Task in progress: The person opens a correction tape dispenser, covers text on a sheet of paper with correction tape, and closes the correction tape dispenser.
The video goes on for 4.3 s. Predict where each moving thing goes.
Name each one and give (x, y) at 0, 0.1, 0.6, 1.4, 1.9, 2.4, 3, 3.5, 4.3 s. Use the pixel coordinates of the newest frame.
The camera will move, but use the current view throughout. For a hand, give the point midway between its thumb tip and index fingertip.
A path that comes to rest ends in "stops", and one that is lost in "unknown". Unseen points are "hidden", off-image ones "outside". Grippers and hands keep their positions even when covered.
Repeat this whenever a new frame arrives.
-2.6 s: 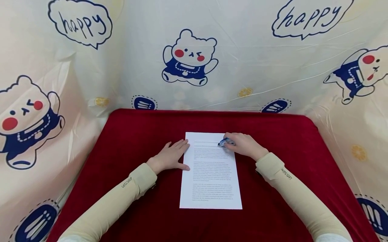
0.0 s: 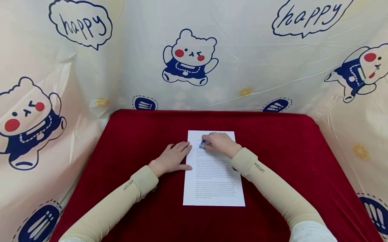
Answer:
blue correction tape dispenser: (205, 144) (205, 143) (209, 143) (217, 144) (223, 144) (230, 144) (235, 144) (237, 144) (232, 142)
right hand: (198, 145) (199, 145) (203, 145) (212, 146) (217, 147) (224, 147) (229, 146) (230, 146) (225, 143)

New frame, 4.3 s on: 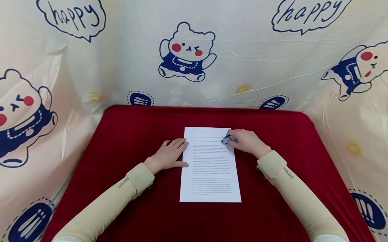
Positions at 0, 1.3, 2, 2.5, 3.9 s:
blue correction tape dispenser: (229, 139) (217, 141) (214, 146) stops
right hand: (222, 141) (211, 144) (207, 149) stops

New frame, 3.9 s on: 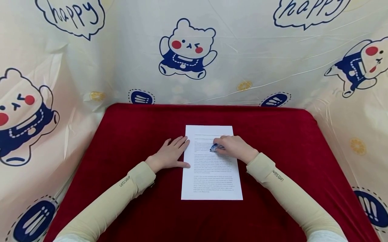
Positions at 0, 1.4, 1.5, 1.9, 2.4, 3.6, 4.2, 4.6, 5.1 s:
blue correction tape dispenser: (216, 147) (221, 147) (221, 147) (224, 147) (229, 147) (235, 147) (231, 144) (217, 145) (207, 147)
right hand: (210, 150) (215, 149) (215, 149) (218, 149) (223, 150) (230, 149) (226, 146) (211, 148) (202, 149)

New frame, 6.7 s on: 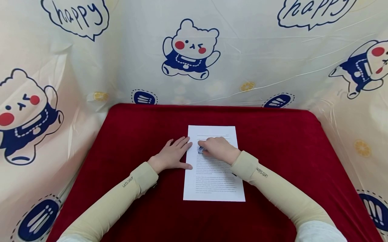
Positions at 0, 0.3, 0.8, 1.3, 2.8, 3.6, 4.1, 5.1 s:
blue correction tape dispenser: (201, 149) (204, 150) (206, 150) (204, 147) (201, 152) (206, 152) (211, 152) (220, 152)
right hand: (198, 151) (200, 151) (201, 151) (199, 149) (196, 153) (203, 153) (207, 153) (216, 153)

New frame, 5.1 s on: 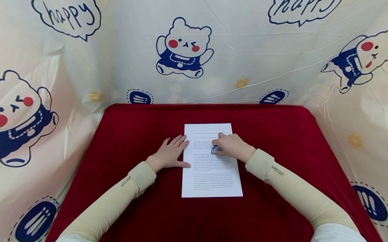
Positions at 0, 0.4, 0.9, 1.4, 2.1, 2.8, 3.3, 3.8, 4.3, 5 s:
blue correction tape dispenser: (216, 149) (220, 149) (225, 149) (230, 148) (232, 148) (222, 146) (207, 151) (199, 151) stops
right hand: (212, 151) (215, 150) (220, 150) (225, 150) (227, 150) (217, 149) (201, 153) (194, 152) stops

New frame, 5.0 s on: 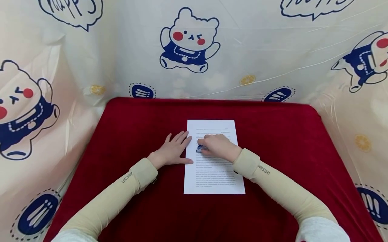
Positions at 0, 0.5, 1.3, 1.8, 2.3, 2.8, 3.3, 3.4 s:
blue correction tape dispenser: (201, 148) (202, 148) (207, 148) (212, 147) (215, 147) (220, 146) (224, 147) (226, 147)
right hand: (196, 149) (197, 149) (203, 149) (207, 149) (211, 149) (215, 149) (219, 149) (220, 149)

